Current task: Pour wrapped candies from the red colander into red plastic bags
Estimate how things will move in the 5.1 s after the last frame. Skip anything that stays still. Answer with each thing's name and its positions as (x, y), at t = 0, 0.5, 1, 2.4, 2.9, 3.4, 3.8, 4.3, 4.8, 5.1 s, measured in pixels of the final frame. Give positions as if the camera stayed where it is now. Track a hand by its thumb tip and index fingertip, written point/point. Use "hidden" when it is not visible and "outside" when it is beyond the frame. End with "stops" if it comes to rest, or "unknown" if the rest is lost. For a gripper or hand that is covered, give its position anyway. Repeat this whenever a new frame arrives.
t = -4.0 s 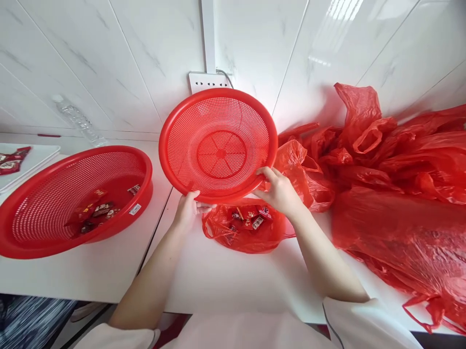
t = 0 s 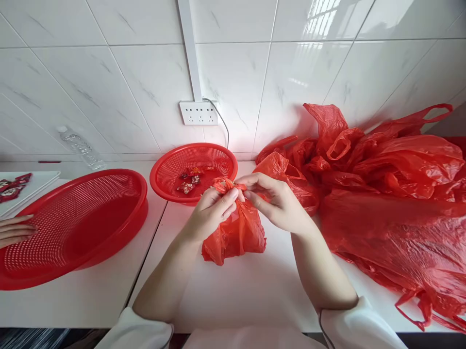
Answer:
red plastic bag: (233, 225) (227, 215) (235, 218) (310, 235) (404, 236) outside outside outside outside hidden
red plastic bag: (285, 178) (285, 178) (285, 178) (285, 178) (285, 178) (285, 178) (277, 182) (283, 169) (272, 166) (220, 224)
red plastic bag: hidden hidden hidden hidden hidden hidden hidden hidden (276, 202) (272, 190)
left hand: (239, 191)/(242, 205) (232, 207)/(238, 204) (227, 196)/(240, 194) (215, 231)/(212, 242) (213, 226)/(206, 236) (211, 226)/(205, 236) (211, 227)/(204, 236) (212, 228)/(204, 237) (216, 215)/(220, 218) (217, 230)/(226, 213)
right hand: (247, 195)/(235, 189) (251, 213)/(247, 212) (246, 188)/(239, 185) (321, 220)/(320, 221) unknown

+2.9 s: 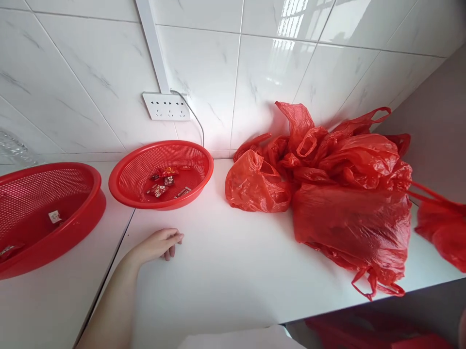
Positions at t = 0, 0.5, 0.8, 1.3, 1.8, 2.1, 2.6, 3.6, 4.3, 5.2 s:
red plastic bag: (357, 228) (416, 221) (417, 222) (417, 222) (417, 222) hidden hidden hidden hidden hidden
red plastic bag: (255, 183) (255, 183) (251, 184) (253, 171) (229, 174) (187, 235) (190, 210) (194, 218) (206, 221) (207, 232)
red plastic bag: hidden hidden hidden hidden (244, 207) (238, 197) stops
left hand: (186, 233)/(180, 245) (185, 234)/(179, 244) (185, 234)/(178, 245) (186, 236)/(178, 246) (188, 222)/(194, 224) (186, 241)/(198, 220) unknown

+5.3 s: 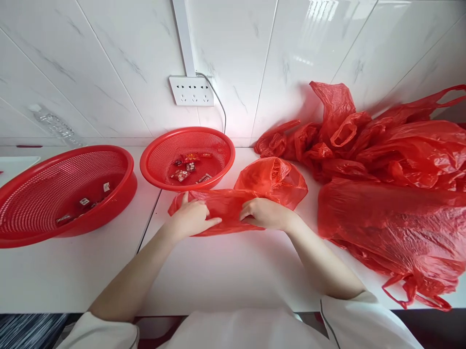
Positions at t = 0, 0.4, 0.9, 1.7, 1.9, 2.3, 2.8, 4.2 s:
small red colander: (187, 160) (187, 160) (187, 160) (187, 160) (185, 150) (192, 141) (219, 140) (230, 144)
red plastic bag: (224, 211) (225, 217) (223, 217) (216, 216) (216, 216) (222, 232) stops
square candy in dark red and white wrapper: hidden hidden hidden (180, 172) (180, 172) (180, 172) (180, 172) (223, 188)
left hand: (216, 223)/(206, 228) (192, 229)/(201, 229) (204, 228)/(208, 215) (172, 186)/(180, 186) (177, 192)/(181, 188) (184, 195)/(184, 190) (193, 197)/(192, 193) (198, 200)/(199, 195)
right hand: (244, 221)/(238, 228) (249, 220)/(236, 208) (248, 225)/(233, 210) (229, 204)/(222, 193) (228, 205)/(221, 194) (234, 192)/(229, 194) (235, 190)/(229, 180) (226, 189)/(222, 189)

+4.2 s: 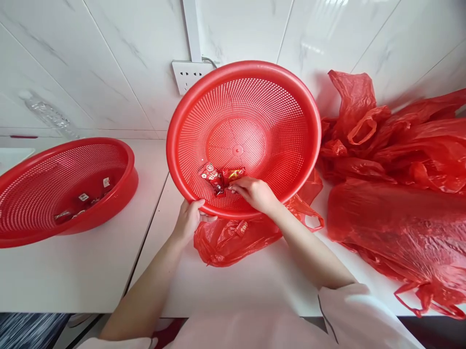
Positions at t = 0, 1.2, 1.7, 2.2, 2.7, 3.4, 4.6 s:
small red colander: (243, 139) (211, 135) (206, 132) (196, 125) (226, 127) (204, 126) (204, 131)
red plastic bag: (233, 238) (233, 238) (238, 236) (236, 223) (232, 232) stops
square candy in dark red and white wrapper: (232, 187) (250, 224) (230, 232) stops
long candy in red and white wrapper: (214, 176) (214, 176) (214, 176) (214, 176) (233, 184) (245, 190) (243, 224)
small dark wrapped candy: hidden (205, 182) (205, 182) (205, 182) (205, 182) (205, 182) (232, 193)
left hand: (205, 199)/(206, 193) (193, 193)/(192, 188) (192, 193)/(191, 187) (188, 192)/(188, 185) (200, 196)/(199, 190) (188, 192)/(186, 185) (189, 191)/(190, 183)
right hand: (235, 187)/(230, 187) (259, 215)/(246, 226) (260, 214)/(249, 204) (254, 175)/(252, 182) (236, 196)/(229, 185) (244, 189)/(241, 187) (233, 198)/(231, 186)

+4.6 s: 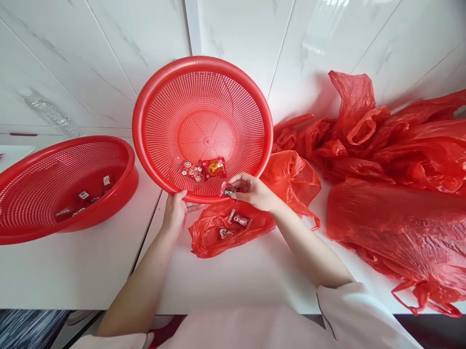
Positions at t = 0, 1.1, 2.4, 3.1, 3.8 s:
small red colander: (202, 130) (230, 128) (198, 126) (219, 132) (194, 132)
red and gold wrapped candy: (214, 168) (225, 194) (239, 204) hidden hidden
red candy packet with white circles: (191, 171) (191, 171) (191, 171) (230, 188) (224, 212)
left hand: (188, 190)/(189, 182) (194, 194)/(197, 190) (183, 189)/(189, 184) (196, 193)/(197, 183) (181, 187)/(185, 180)
right hand: (231, 197)/(229, 185) (226, 216)/(219, 188) (241, 213)/(230, 207) (230, 200)/(222, 196) (240, 201)/(229, 192)

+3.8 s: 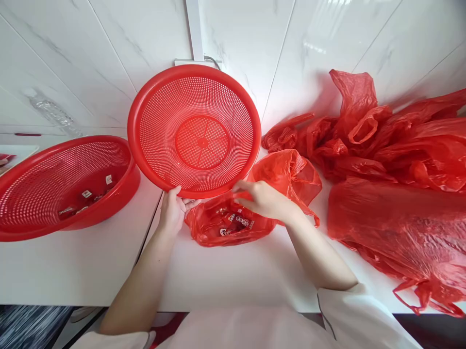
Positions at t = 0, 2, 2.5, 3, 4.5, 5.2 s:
small red colander: (194, 131) (206, 152) stops
large red colander: (66, 187) outside (71, 201) (44, 192) stops
red plastic bag: (229, 222) (229, 222) (229, 222) (216, 233) (234, 201) (234, 202)
right hand: (240, 200)/(229, 190) (132, 258)/(129, 230) (125, 219)/(135, 203) (202, 240)/(187, 229) (242, 177)/(227, 162) (252, 179)/(263, 180)

